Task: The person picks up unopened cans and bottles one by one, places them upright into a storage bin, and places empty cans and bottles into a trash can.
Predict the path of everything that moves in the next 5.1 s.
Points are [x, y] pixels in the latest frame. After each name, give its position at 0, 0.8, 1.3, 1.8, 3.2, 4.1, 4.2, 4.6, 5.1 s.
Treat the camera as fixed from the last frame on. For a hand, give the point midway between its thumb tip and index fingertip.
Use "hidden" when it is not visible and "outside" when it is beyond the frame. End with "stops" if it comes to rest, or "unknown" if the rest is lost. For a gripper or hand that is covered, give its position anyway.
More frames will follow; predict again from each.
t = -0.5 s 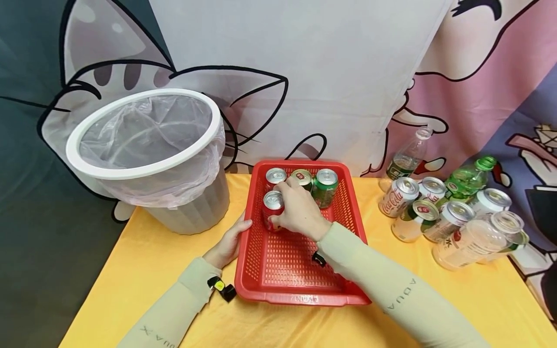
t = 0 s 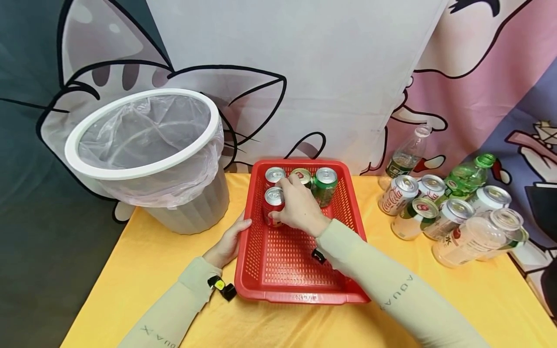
dark green and pink can with gold top: [414, 218] [414, 218] [414, 218] [414, 218] [414, 218] [410, 218] [410, 218] [410, 218] [403, 216]
right hand: [273, 201] [273, 201] [280, 205] [304, 206] [415, 194] [422, 208] [422, 209] [422, 213] [410, 211]

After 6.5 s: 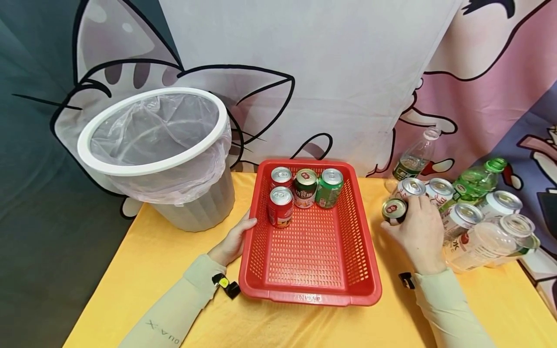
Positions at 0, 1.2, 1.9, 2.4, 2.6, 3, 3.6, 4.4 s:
dark green and pink can with gold top: [395, 214] [394, 212] [392, 197] [370, 189] [353, 190] [329, 195] [310, 207] [305, 208]
right hand: [397, 214] [396, 208] [397, 189] [373, 183] [355, 183] [330, 188] [307, 203] [304, 205]

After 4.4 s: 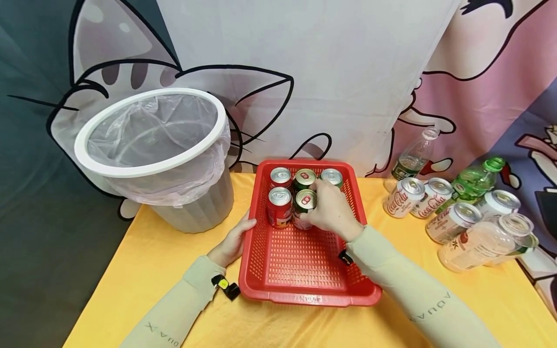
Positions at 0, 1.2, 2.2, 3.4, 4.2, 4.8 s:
white Coca-Cola can: [404, 197] [404, 197] hidden [406, 195] [393, 196] [387, 197]
right hand: [304, 206] [307, 204] [375, 180] [413, 189] [396, 193] [390, 194]

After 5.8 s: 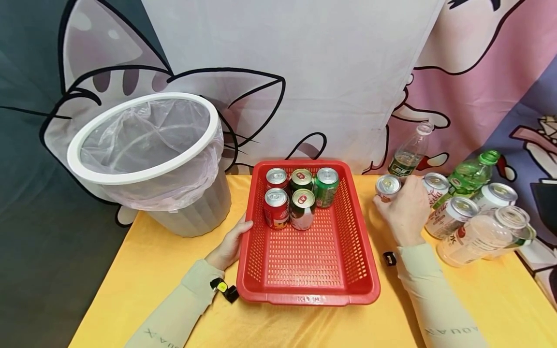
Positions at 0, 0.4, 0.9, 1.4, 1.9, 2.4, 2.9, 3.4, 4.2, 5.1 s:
white Coca-Cola can: [386, 192] [392, 190] [390, 187] [365, 188] [344, 197] [334, 205] [328, 208] stops
right hand: [391, 189] [396, 184] [398, 178] [372, 177] [346, 186] [336, 196] [333, 202] stops

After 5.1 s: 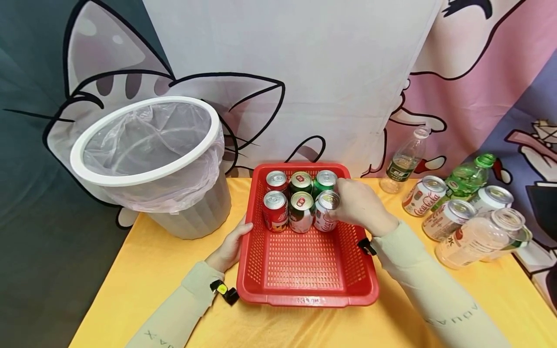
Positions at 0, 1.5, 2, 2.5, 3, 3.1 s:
clear plastic bottle with white and red label: [478, 239] [478, 239] [478, 239] [488, 245] stops
left hand: [255, 216] [256, 213] [246, 205] [217, 205] [119, 176] [110, 172]
right hand: [334, 205] [443, 193] [493, 200] [505, 211] [499, 223] [498, 224]

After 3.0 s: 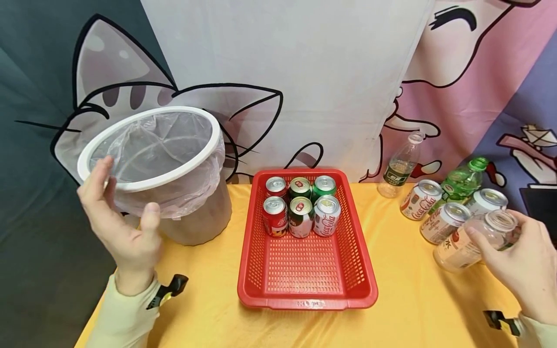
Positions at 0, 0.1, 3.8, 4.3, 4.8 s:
clear plastic bottle with white and red label: [473, 242] [472, 241] [268, 110] [217, 141] [208, 156]
gray trash can with white rim and liner: [161, 174] [161, 174] hidden [176, 188] [176, 187]
right hand: [493, 224] [492, 225] [287, 90] [225, 130] [205, 152]

